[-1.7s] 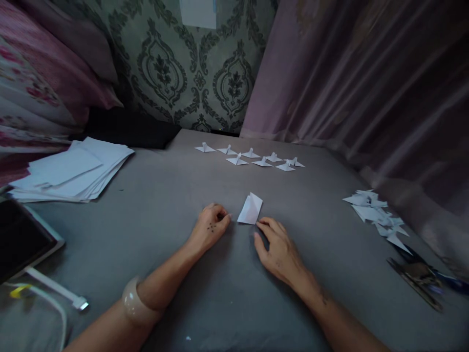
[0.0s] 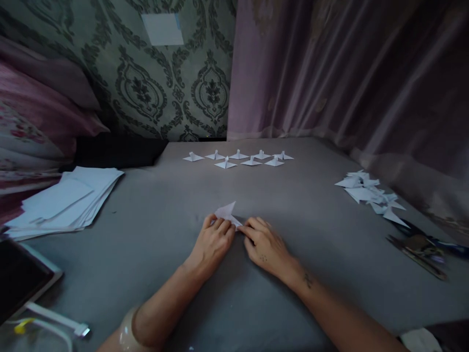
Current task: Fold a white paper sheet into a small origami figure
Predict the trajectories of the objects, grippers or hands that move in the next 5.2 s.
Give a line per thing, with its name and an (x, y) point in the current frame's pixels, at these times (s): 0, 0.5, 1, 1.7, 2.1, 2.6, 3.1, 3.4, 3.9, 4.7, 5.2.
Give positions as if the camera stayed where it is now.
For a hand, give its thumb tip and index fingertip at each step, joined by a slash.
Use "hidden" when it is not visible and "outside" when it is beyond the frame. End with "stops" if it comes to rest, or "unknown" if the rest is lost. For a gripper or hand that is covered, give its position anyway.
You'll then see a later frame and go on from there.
left hand: (231, 232)/(235, 231) (228, 232)/(230, 236) (229, 226)/(229, 229) (231, 223)/(229, 226) (232, 220)/(228, 224) (232, 219)/(230, 224) (232, 221)/(230, 225) (232, 222)/(230, 225) (231, 221)/(230, 226) (230, 222)/(230, 226) (226, 224)/(222, 220)
right hand: (249, 236)/(237, 233) (248, 234)/(240, 231) (244, 226)/(241, 229) (245, 225)/(244, 229) (245, 225)/(244, 229) (256, 226)/(245, 224) (245, 241)/(240, 232) (244, 243)/(239, 226) (246, 242)/(239, 228) (256, 228)/(246, 229) (238, 241)/(234, 230)

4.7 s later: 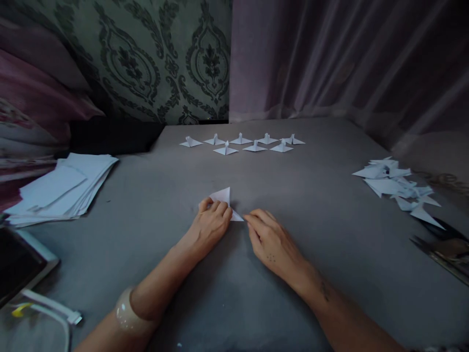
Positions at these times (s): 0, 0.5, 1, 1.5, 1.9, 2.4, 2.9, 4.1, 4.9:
partly folded white origami paper: (224, 201) (221, 203) (218, 203) (229, 204) (244, 202) (244, 202) (240, 199) stops
left hand: (227, 215)/(226, 219) (221, 217)/(218, 213) (214, 212)/(212, 214) (218, 215)/(222, 218) (222, 218)/(230, 212) (231, 224)/(231, 227) (227, 217)/(229, 219) (221, 215)/(227, 215) (231, 226)/(242, 221)
right hand: (253, 225)/(243, 225) (233, 237)/(230, 225) (226, 236)/(225, 217) (239, 223)/(240, 214) (250, 222)/(243, 223) (243, 222)/(241, 223) (240, 212)/(243, 218) (241, 211)/(242, 214) (252, 211)/(246, 215)

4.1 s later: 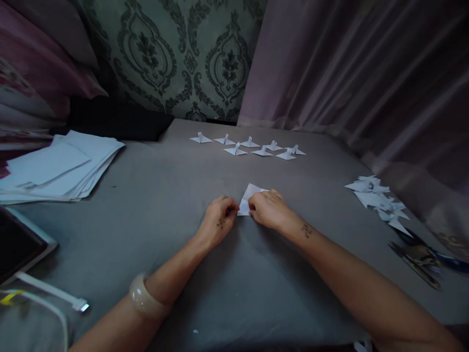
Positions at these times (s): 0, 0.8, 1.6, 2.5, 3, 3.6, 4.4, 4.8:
left hand: (234, 211)/(240, 212) (245, 222)/(253, 218) (239, 221)/(255, 215) (241, 216)/(241, 217) (242, 212)/(240, 217) (240, 214)/(240, 217) (234, 206)/(234, 211) (234, 208)/(234, 213)
right hand: (254, 209)/(253, 212) (266, 209)/(260, 212) (269, 226)/(255, 212) (267, 223)/(254, 216) (273, 220)/(258, 210) (251, 233)/(249, 215) (247, 237)/(245, 216) (263, 229)/(256, 218)

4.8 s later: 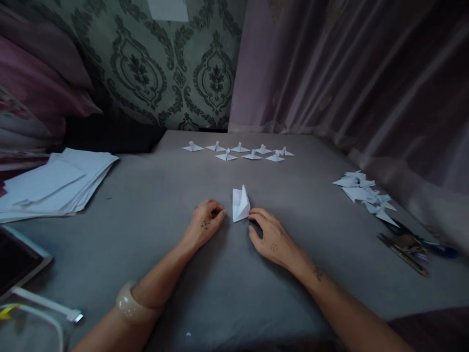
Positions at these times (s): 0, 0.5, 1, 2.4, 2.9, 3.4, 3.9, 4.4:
partly folded white origami paper: (241, 204) (243, 199) (234, 203) (228, 208) stops
left hand: (225, 211)/(224, 215) (222, 214)/(227, 208) (233, 217)/(238, 215) (236, 218)/(236, 221) stops
right hand: (252, 228)/(246, 219) (253, 208)/(248, 198) (249, 203)/(240, 193) (247, 223)/(245, 225) (250, 221)/(248, 223) (248, 221)/(248, 222) (250, 220)/(248, 223) (256, 221)/(247, 218)

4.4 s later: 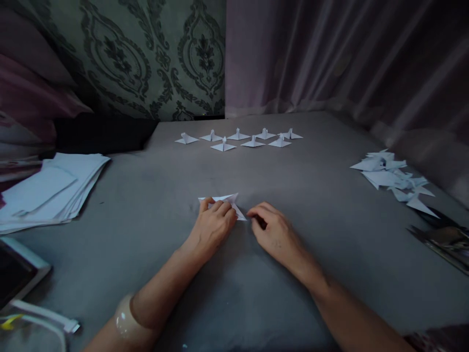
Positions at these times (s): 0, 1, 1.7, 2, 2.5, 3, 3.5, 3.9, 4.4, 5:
partly folded white origami paper: (224, 204) (222, 206) (223, 205) (223, 205) (223, 205) (223, 205) (224, 207) (240, 202) (240, 202) (237, 199)
left hand: (236, 215)/(232, 220) (205, 221)/(221, 219) (222, 209)/(218, 211) (224, 207)/(219, 207) (225, 207)/(220, 207) (224, 208)/(218, 209) (219, 212)/(220, 212) (228, 216)/(234, 217) (227, 224)/(233, 220) (228, 218)/(230, 223)
right hand: (256, 220)/(246, 218) (247, 236)/(238, 228) (240, 237)/(237, 228) (235, 237)/(236, 227) (231, 235)/(231, 215) (233, 237)/(236, 225) (249, 228)/(251, 235) (250, 220)/(243, 219) (245, 223)/(240, 216) (244, 213)/(245, 220)

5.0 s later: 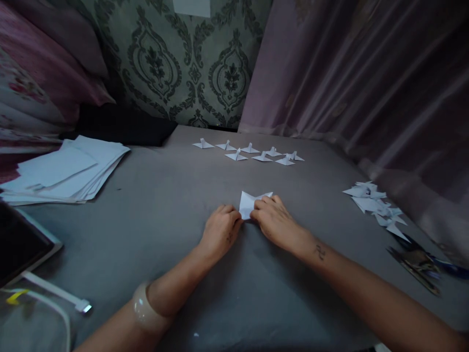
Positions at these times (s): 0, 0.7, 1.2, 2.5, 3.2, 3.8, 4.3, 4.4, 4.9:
left hand: (241, 219)/(241, 225) (240, 219)/(240, 221) (233, 218)/(236, 219) (238, 221)/(248, 220) (253, 234)/(255, 221) (253, 235)/(256, 220) (256, 236)/(257, 221) stops
right hand: (256, 217)/(255, 224) (250, 214)/(252, 217) (250, 214)/(250, 214) (251, 215)/(249, 213) (277, 217)/(271, 216) (265, 222)/(261, 206) (264, 226)/(255, 212) (264, 227)/(254, 213) (265, 228)/(253, 215)

